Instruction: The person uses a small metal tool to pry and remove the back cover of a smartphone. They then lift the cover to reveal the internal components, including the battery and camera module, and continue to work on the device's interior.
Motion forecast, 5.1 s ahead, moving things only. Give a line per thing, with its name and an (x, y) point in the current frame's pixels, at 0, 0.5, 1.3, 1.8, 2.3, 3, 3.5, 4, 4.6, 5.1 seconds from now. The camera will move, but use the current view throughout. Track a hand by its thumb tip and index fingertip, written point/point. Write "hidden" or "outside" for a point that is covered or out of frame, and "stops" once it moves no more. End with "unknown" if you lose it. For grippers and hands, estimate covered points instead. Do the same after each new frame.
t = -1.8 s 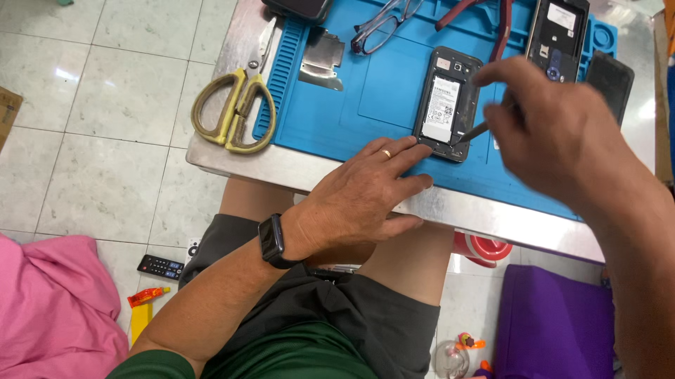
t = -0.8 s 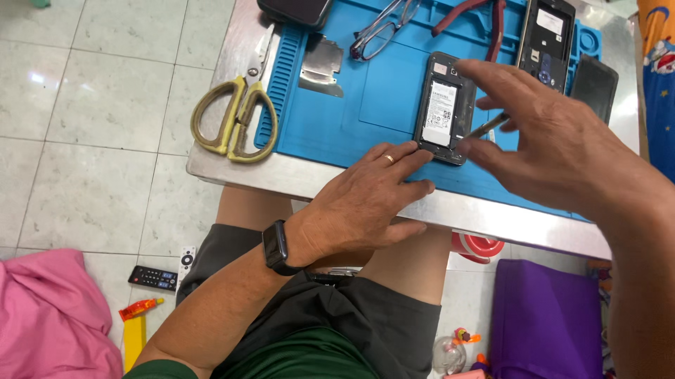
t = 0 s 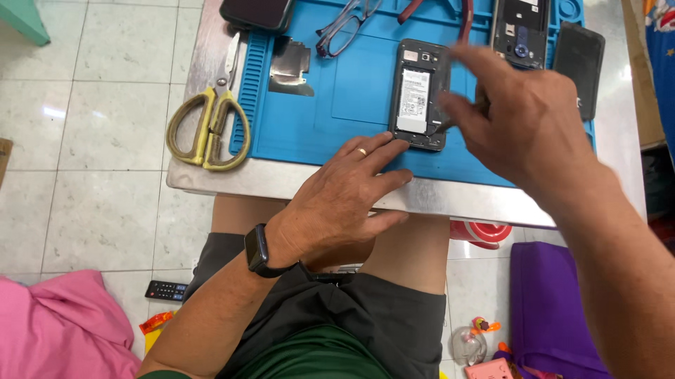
small metal screwdriver: (451, 122) (455, 116) (459, 117) (451, 117) (447, 118) (438, 110) (435, 108) (438, 108) (441, 109) (457, 106)
right hand: (448, 96)/(455, 50) (454, 103)/(439, 59) (465, 90)/(462, 51) (460, 92)/(449, 69) (455, 96)/(444, 75) (445, 72)/(435, 66) (448, 104)/(423, 60) (454, 82)/(441, 50) (428, 92)/(437, 54) (454, 108)/(437, 42)

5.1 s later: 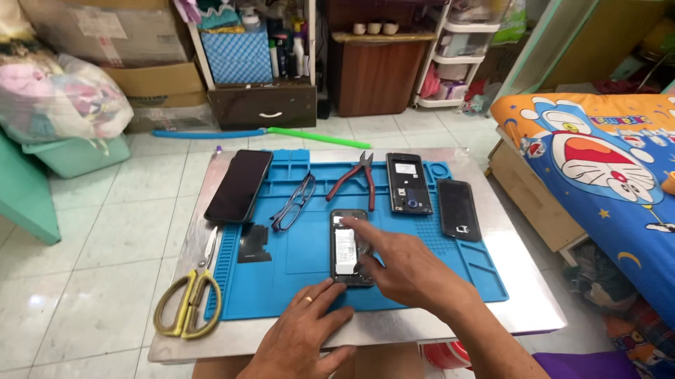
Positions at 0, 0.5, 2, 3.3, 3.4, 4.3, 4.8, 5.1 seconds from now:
small metal screwdriver: (365, 255) (363, 256) (349, 266) (352, 257) (353, 258) (342, 254) stops
left hand: (353, 351)/(351, 313) (353, 349)/(351, 311) (350, 350)/(346, 316) (351, 328)/(336, 304) stops
right hand: (363, 257)/(341, 218) (350, 257)/(345, 226) (347, 252)/(330, 220) (359, 233)/(351, 223) (361, 233)/(353, 225) (344, 238)/(326, 216) (345, 240)/(327, 237) (332, 237)/(311, 227)

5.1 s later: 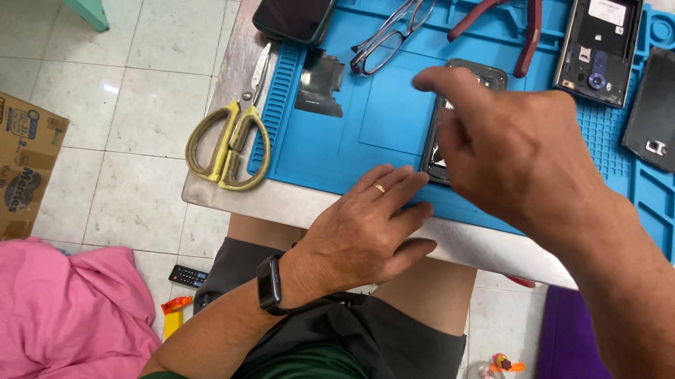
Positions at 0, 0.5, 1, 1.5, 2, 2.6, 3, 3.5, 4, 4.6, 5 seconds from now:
small metal screwdriver: (458, 140) (464, 139) (442, 154) (455, 146) (449, 150) (451, 161) (454, 157) (525, 126) (620, 85) (569, 93) (566, 93)
left hand: (435, 243)/(423, 213) (433, 244)/(425, 212) (431, 245)/(423, 212) (427, 245)/(422, 214) (425, 245)/(419, 214) (429, 248)/(426, 217) (428, 244)/(426, 217) (427, 244)/(424, 215) (429, 250)/(436, 212) (435, 249)/(441, 210) (436, 250)/(441, 209)
right hand: (457, 108)/(425, 82) (478, 135)/(443, 91) (457, 136)/(409, 88) (460, 137)/(433, 74) (456, 136)/(433, 80) (462, 131)/(445, 88) (462, 127)/(457, 79) (430, 127)/(434, 54) (669, 37)/outside (618, 51)/(617, 24) (612, 52)/(611, 27)

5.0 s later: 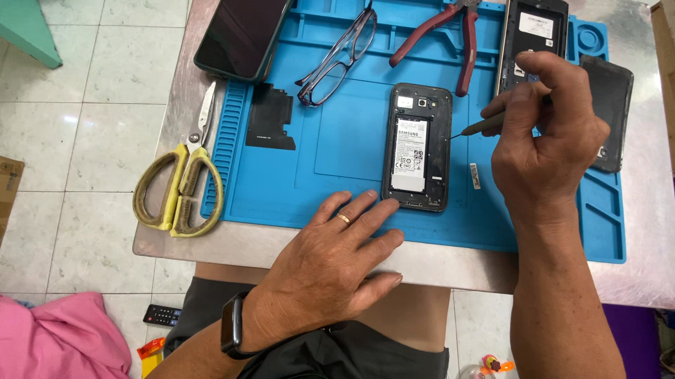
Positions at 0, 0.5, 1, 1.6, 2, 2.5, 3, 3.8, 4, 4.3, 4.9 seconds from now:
small metal screwdriver: (496, 120) (492, 122) (492, 124) (472, 118) (458, 130) (476, 121) (465, 127) hidden hidden hidden hidden
right hand: (530, 81)/(524, 59) (525, 84)/(518, 66) (523, 87)/(518, 77) (475, 70)/(469, 32) (508, 41)/(443, 52) (550, 3)/(497, 7) (479, 84)/(480, 51) (460, 107)/(445, 74) (433, 91)/(453, 38) (449, 87)/(456, 43) (438, 83)/(423, 36)

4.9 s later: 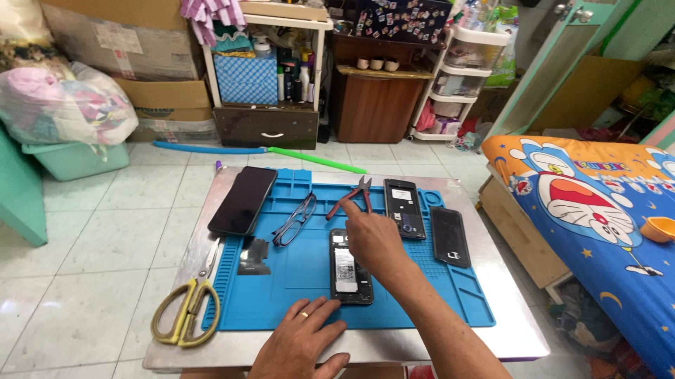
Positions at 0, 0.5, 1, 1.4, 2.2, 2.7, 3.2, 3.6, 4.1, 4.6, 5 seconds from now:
small metal screwdriver: hidden (373, 230) (370, 235) (372, 242) hidden hidden hidden (380, 247) (389, 250) (385, 244) (385, 245)
right hand: (356, 225)/(343, 203) (362, 227)/(365, 210) (367, 240)/(347, 209) (370, 228)/(361, 206) (356, 234)/(342, 204) (371, 221)/(367, 199) (373, 223)/(364, 198) (387, 230)/(380, 207) (391, 240)/(394, 223) (388, 227)/(385, 217) (386, 235)/(389, 214)

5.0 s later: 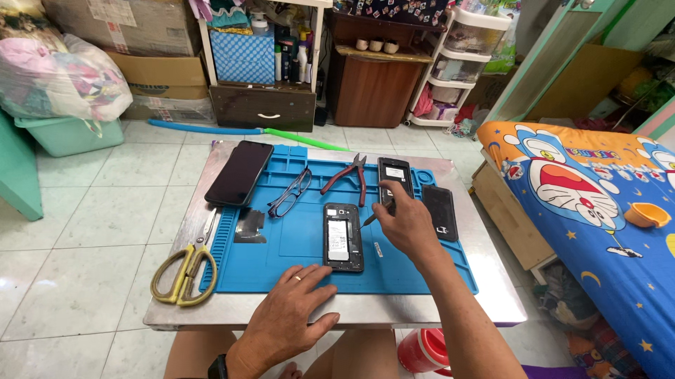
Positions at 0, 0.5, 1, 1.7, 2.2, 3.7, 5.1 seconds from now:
small metal screwdriver: (374, 216) (380, 216) (370, 220) (360, 225) (360, 226) (357, 212) hidden
right hand: (376, 206)/(379, 186) (382, 204)/(386, 193) (370, 211)/(366, 194) (361, 211)/(353, 200) (361, 211)/(354, 200) (351, 209)/(345, 190) (350, 211)/(327, 184)

